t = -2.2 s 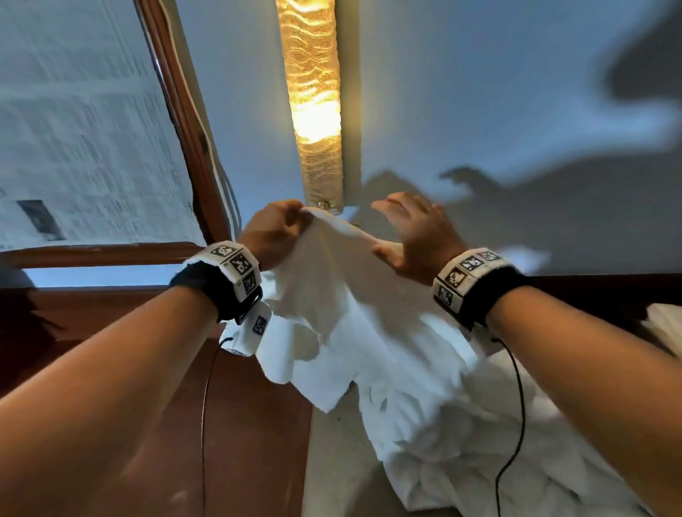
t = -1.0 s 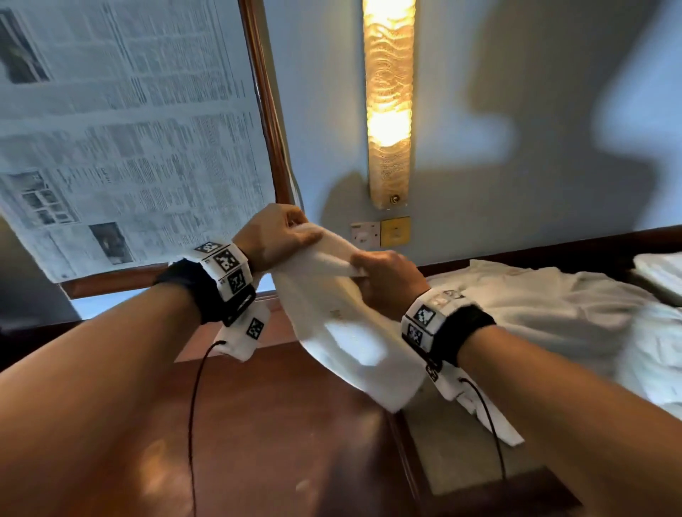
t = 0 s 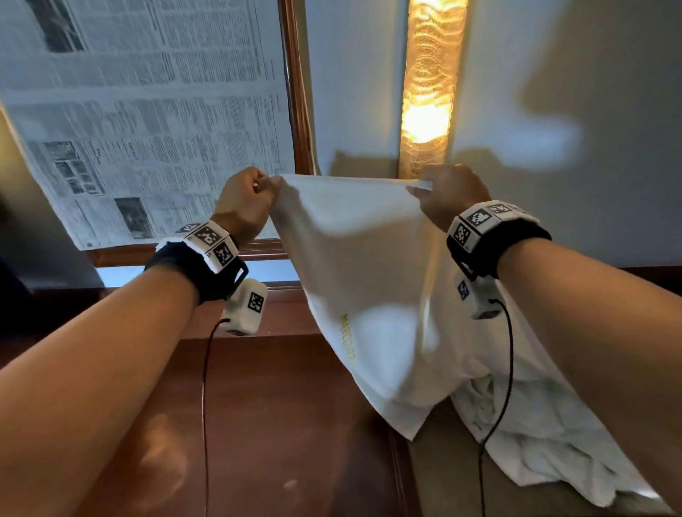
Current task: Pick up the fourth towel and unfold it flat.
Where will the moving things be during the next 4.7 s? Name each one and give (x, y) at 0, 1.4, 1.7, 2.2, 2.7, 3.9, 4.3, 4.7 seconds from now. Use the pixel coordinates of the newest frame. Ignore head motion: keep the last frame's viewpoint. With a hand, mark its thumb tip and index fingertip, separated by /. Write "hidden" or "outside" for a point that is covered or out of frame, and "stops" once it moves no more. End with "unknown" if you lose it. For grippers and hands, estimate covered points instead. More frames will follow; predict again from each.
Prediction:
white towel with gold embroidery: (384, 293) (285, 356) (281, 407) (374, 453) (426, 512) outside outside outside
left hand: (279, 173)/(274, 190) (258, 239)/(271, 247) (282, 259)/(292, 285) (370, 292)/(388, 325) (498, 321)/(480, 388) outside outside outside
right hand: (414, 186)/(419, 190) (296, 231)/(303, 243) (314, 322)/(341, 337) (479, 341)/(462, 334) (501, 400)/(522, 406) outside outside outside

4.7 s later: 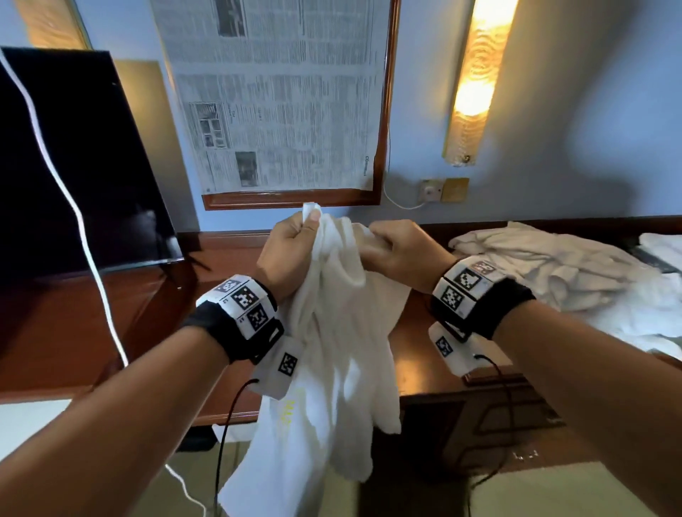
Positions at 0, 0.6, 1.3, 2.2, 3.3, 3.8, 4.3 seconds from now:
white towel with gold embroidery: (332, 357) (354, 353) (347, 301) (338, 342) (364, 321) (366, 333) (400, 337)
left hand: (316, 207)/(322, 238) (352, 253)/(352, 260) (308, 124)/(325, 119) (334, 161)/(344, 193) (320, 168)/(318, 190) (331, 194)/(334, 209) (398, 232)/(390, 247)
right hand: (350, 255)/(383, 257) (465, 254)/(456, 254) (336, 110)/(338, 115) (346, 147)/(354, 165) (436, 328)/(442, 320) (454, 328)/(453, 332) (410, 249)/(425, 259)

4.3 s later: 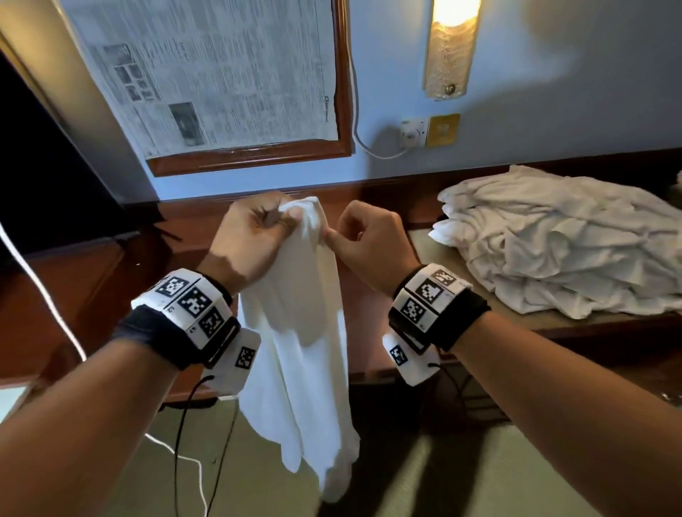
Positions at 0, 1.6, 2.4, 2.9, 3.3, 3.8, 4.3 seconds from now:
white towel with gold embroidery: (304, 341) (277, 344) (384, 327) (411, 349) (376, 359) (357, 306) (390, 308)
left hand: (298, 207)/(294, 227) (218, 180)/(230, 185) (345, 232)/(344, 251) (362, 275)/(354, 295) (360, 256)/(353, 267) (295, 281)/(297, 310) (260, 339)/(261, 337)
right hand: (323, 227)/(344, 239) (465, 393)/(461, 369) (366, 146)/(364, 159) (404, 198)/(409, 207) (387, 245)/(380, 245) (356, 163)/(350, 160) (463, 157)/(452, 163)

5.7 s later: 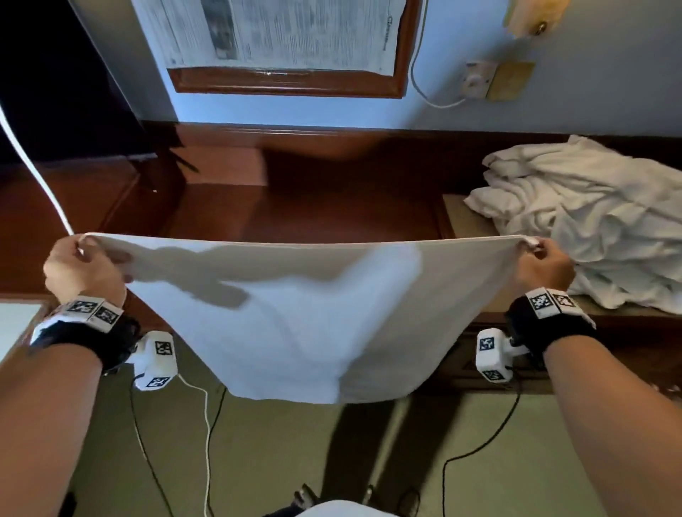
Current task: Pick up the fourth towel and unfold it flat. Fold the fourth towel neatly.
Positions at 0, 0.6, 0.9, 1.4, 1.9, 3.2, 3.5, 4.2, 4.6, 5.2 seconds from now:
white towel with gold embroidery: (320, 314) (305, 277) (315, 239) (323, 262) (318, 253) (318, 245) (319, 249) (314, 244) (312, 243) (313, 256)
left hand: (75, 238)/(87, 247) (129, 206)/(136, 198) (160, 151)/(169, 152) (279, 253)/(265, 237) (276, 237)/(266, 222) (283, 257)/(272, 234) (256, 307)/(247, 291) (179, 310)/(180, 307) (173, 334)/(173, 319) (289, 305)/(278, 286)
right hand: (528, 247)/(527, 241) (481, 228)/(479, 214) (458, 170)/(454, 160) (391, 253)/(402, 242) (386, 237)/(396, 224) (371, 259)/(383, 242) (372, 291)/(386, 270) (309, 307)/(309, 282) (314, 301)/(319, 280) (439, 309)/(444, 308)

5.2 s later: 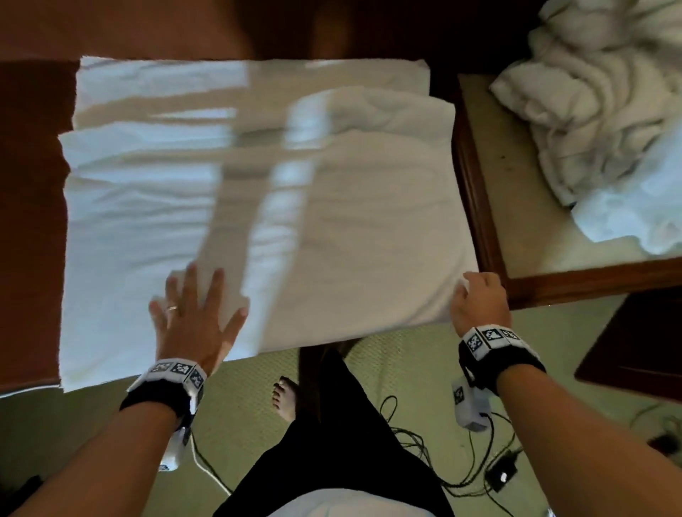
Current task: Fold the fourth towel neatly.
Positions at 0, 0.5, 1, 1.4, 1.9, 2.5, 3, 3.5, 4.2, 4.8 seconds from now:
white towel with gold embroidery: (266, 219) (267, 218) (255, 218) (254, 218) (261, 209) (268, 188) (267, 196) (273, 207) (265, 214) (262, 214)
left hand: (242, 311)/(217, 273) (246, 296)/(220, 262) (234, 312)/(219, 266) (248, 303)/(219, 269) (225, 238)/(210, 215) (241, 171)/(204, 131) (241, 230)/(207, 193) (222, 310)/(188, 276) (214, 313)/(183, 282) (215, 316)/(182, 280)
right hand: (463, 289)/(466, 281) (477, 303)/(480, 312) (270, 267)/(278, 265) (430, 304)/(447, 300) (406, 209)/(405, 199) (397, 164)/(407, 137) (400, 226)/(411, 188) (436, 300)/(445, 269) (251, 276)/(246, 270) (447, 313)/(460, 293)

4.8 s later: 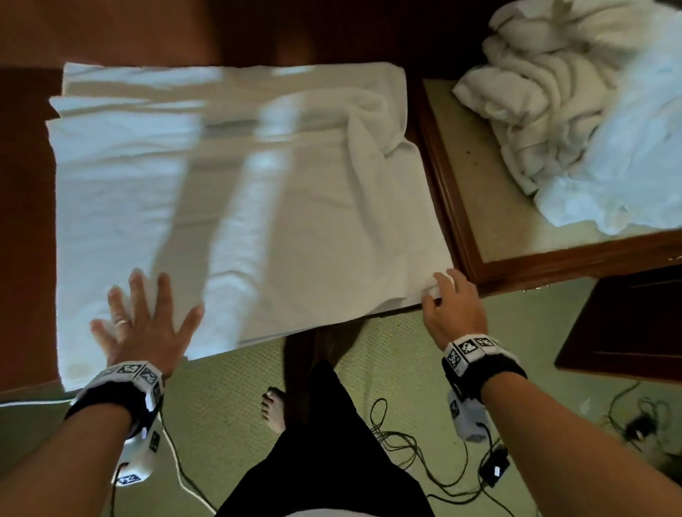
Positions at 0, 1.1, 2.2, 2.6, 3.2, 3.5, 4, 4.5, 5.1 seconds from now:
white towel with gold embroidery: (243, 208) (233, 210) (246, 195) (239, 204) (244, 197) (244, 194) (244, 192) (254, 201) (266, 229)
left hand: (198, 312)/(163, 279) (233, 280)/(201, 252) (232, 280)/(197, 253) (215, 282)/(182, 252) (254, 274)/(226, 249) (255, 272)/(227, 247) (218, 260)/(187, 227) (206, 373)/(188, 301) (103, 381)/(126, 390)
right hand: (428, 296)/(439, 278) (415, 201)/(414, 199) (416, 133)/(422, 128) (370, 243)/(376, 222) (398, 162)/(409, 164) (431, 110)/(428, 112) (351, 231)/(352, 192) (370, 327)/(354, 263) (430, 321)/(418, 316)

